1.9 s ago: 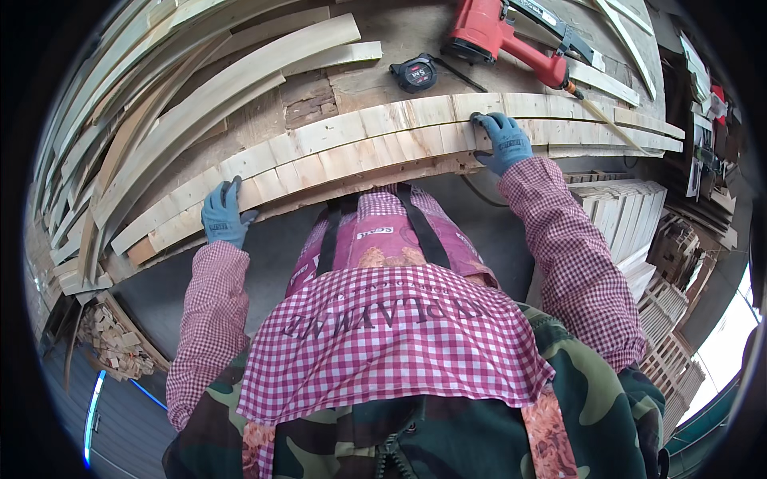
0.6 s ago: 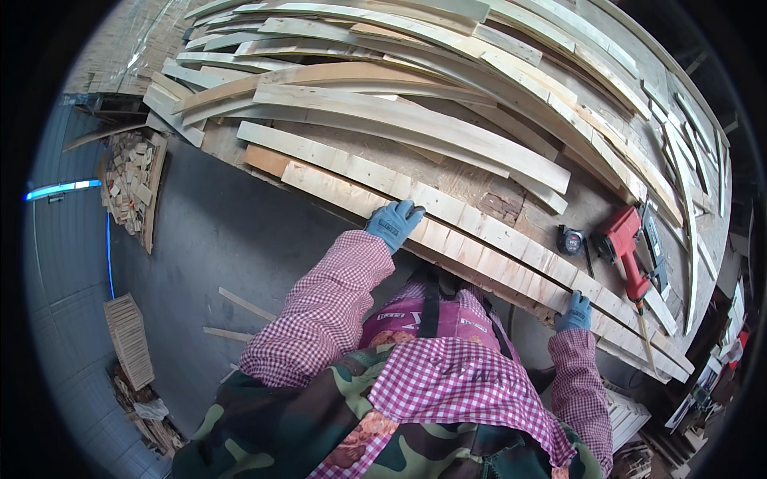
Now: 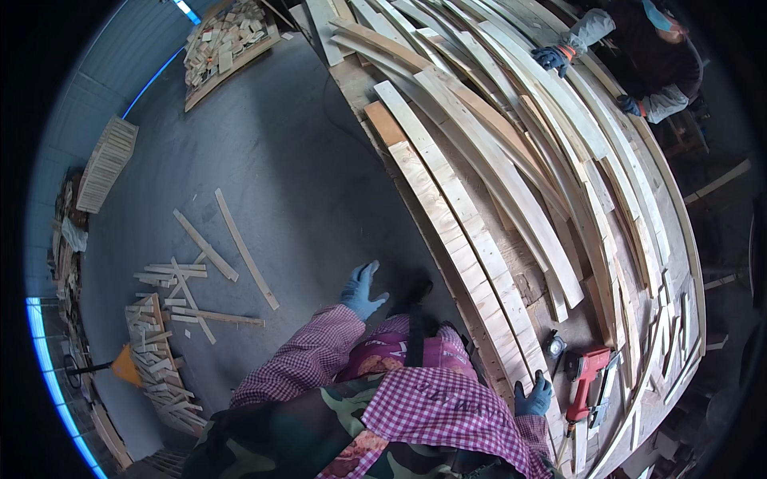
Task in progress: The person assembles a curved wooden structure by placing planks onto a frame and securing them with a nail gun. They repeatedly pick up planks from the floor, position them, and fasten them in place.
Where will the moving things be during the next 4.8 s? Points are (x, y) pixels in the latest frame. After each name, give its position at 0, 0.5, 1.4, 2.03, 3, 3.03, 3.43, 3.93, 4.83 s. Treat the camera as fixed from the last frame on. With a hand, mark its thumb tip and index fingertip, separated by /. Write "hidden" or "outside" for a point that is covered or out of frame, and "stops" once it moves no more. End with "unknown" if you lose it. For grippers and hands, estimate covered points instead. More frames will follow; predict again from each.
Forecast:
long plank with cross-striped grain: (465, 263) (473, 275) (473, 275) (482, 303) (557, 182) (562, 182) (575, 202) stops
smooth pale pinkish plank: (509, 180) (507, 161) (492, 211) (352, 270) (385, 235) (388, 232) (445, 253) (439, 260) (450, 280)
left hand: (384, 296)/(373, 262) (318, 439)/(307, 438) (326, 377)/(319, 366) (389, 271)/(383, 272) (428, 249)/(423, 244) (437, 247)/(433, 245) (473, 281)/(469, 281) (464, 284)/(454, 288) (472, 324)/(475, 312)
right hand: (517, 387)/(540, 371) (553, 297)/(580, 265) (514, 341)/(506, 332) (495, 366)/(520, 346) (597, 323)/(628, 306) (586, 328)/(616, 309) (492, 371)/(526, 349) (479, 370)/(490, 357) (474, 390)/(495, 380)

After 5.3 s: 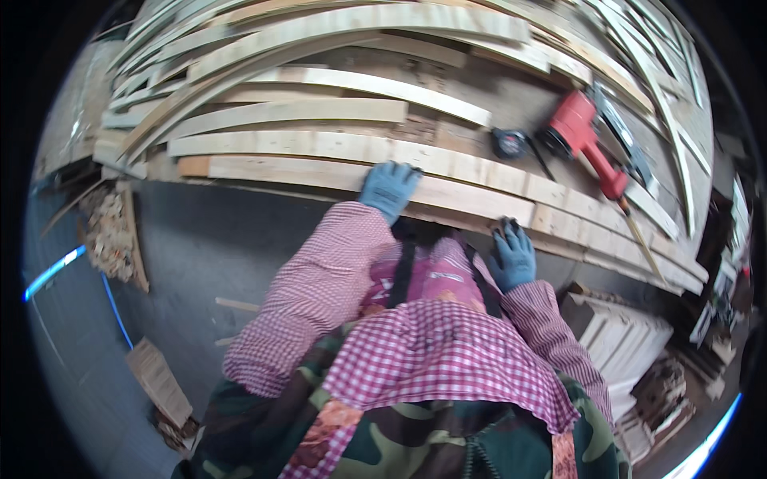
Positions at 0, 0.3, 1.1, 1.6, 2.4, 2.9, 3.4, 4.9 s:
left hand: (404, 190)/(416, 172) (396, 200)/(413, 166) (397, 197)/(413, 166) (399, 188)/(411, 170) (394, 199)/(411, 163) (389, 199)/(406, 164) (390, 200)/(409, 165) (459, 222)/(469, 189)
right hand: (493, 254)/(496, 231) (523, 251)/(533, 229) (533, 244)/(537, 220) (537, 243)/(534, 212) (558, 232)/(560, 206) (535, 236)/(547, 205) (532, 238)/(546, 206) (580, 177)/(608, 145)

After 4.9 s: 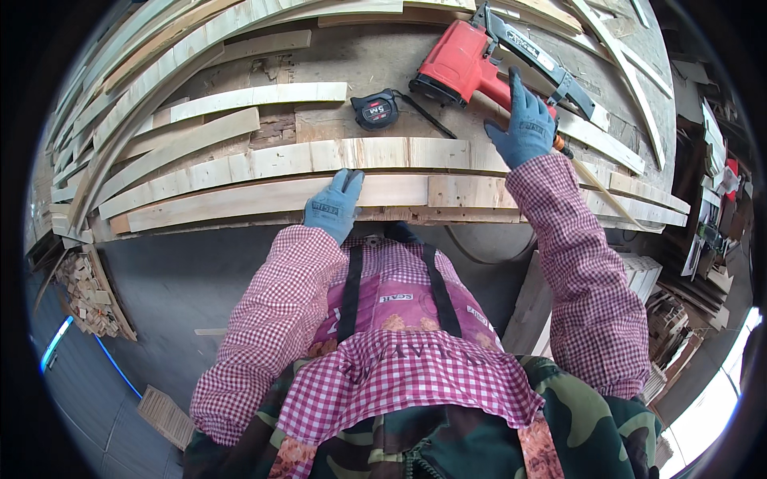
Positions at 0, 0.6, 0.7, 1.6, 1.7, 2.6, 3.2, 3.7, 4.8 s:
red pneumatic nail gun: (479, 69) (515, 62) (568, 89) (505, 234) (506, 231) (496, 229) (504, 241) (379, 219) (352, 231)
left hand: (356, 213)/(357, 172) (355, 209)/(358, 170) (353, 208)/(357, 169) (357, 205)/(361, 168) (358, 204)/(361, 168) (359, 204)/(363, 167) (354, 207)/(356, 170) (209, 217)/(207, 183) (213, 218)/(211, 186)
right hand: (489, 120)/(513, 71) (525, 91)/(531, 75) (560, 121)/(560, 118) (484, 262)/(492, 238) (486, 261)/(494, 238) (478, 256)/(484, 229) (496, 273)/(495, 249) (398, 252)/(396, 223) (376, 266)/(375, 239)

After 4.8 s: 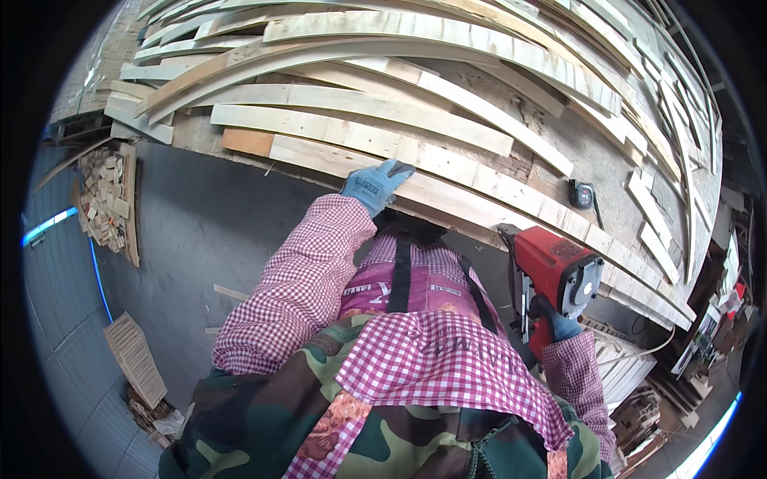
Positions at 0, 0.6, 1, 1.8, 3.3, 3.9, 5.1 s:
red pneumatic nail gun: (551, 273) (401, 208) (287, 162) (340, 132) (404, 108) (379, 102) hidden
left hand: (388, 200)/(405, 169) (297, 170)/(283, 141) (298, 170)/(288, 147) (284, 172)/(280, 145) (301, 323)/(305, 325) (246, 320)/(248, 319) (231, 303)/(241, 305)
right hand: (539, 302)/(543, 281) (425, 228)/(430, 200) (346, 173)/(341, 146) (380, 172)/(386, 146) (437, 136)/(450, 101) (312, 181)/(320, 156) (176, 173)/(180, 171)

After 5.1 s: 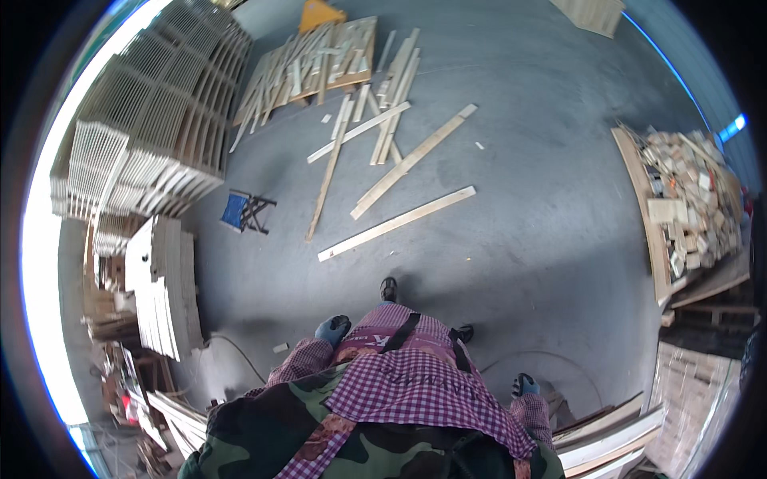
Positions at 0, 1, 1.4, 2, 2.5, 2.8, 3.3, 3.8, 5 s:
left hand: (347, 324)/(344, 318) (314, 311)/(316, 311) (277, 255)/(278, 255) (235, 186)/(237, 187) (237, 216)/(240, 219) (226, 172)/(228, 174) (225, 120)/(228, 122) (232, 107)/(229, 109) (282, 103)/(282, 104)
right hand: (520, 377)/(518, 376) (463, 219)/(466, 225) (387, 134)/(388, 136) (368, 150)/(373, 155) (323, 117)/(332, 121) (315, 103)/(323, 106) (312, 86)/(318, 89) (292, 93)/(300, 93) (312, 70)/(322, 65)

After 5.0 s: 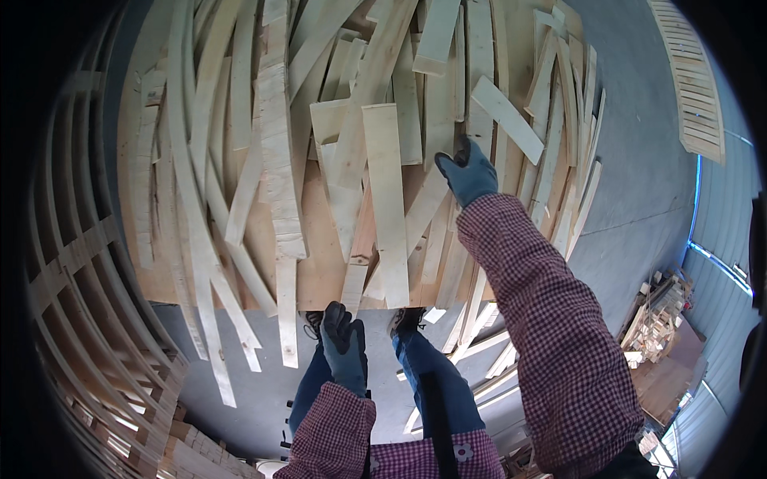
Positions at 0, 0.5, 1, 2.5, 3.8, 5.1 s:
short flat pale board: (386, 204) (386, 204) (353, 230) (368, 215) stops
short rough-edged pale board: (337, 180) (337, 180) (307, 181) (317, 181) (339, 201) (339, 201)
medium plain wooden board: (439, 114) (430, 119) hidden (398, 163) (395, 185) (396, 163)
pale slat with dark knots: (481, 72) (481, 72) (481, 72) (481, 72) (489, 128) (479, 162)
narrow pale slat: hidden hidden (435, 50) (435, 50) (435, 50) (491, 113)
left hand: (351, 329)/(335, 309) (369, 284)/(350, 267) (353, 273)/(326, 259) (352, 265)/(340, 251) (385, 278)/(373, 261) (417, 300)/(407, 270)
right hand: (435, 161)/(464, 144) (410, 162)/(450, 142) (347, 181)/(370, 146) (396, 265)/(426, 238) (472, 216)/(482, 198) (413, 321)/(417, 293)

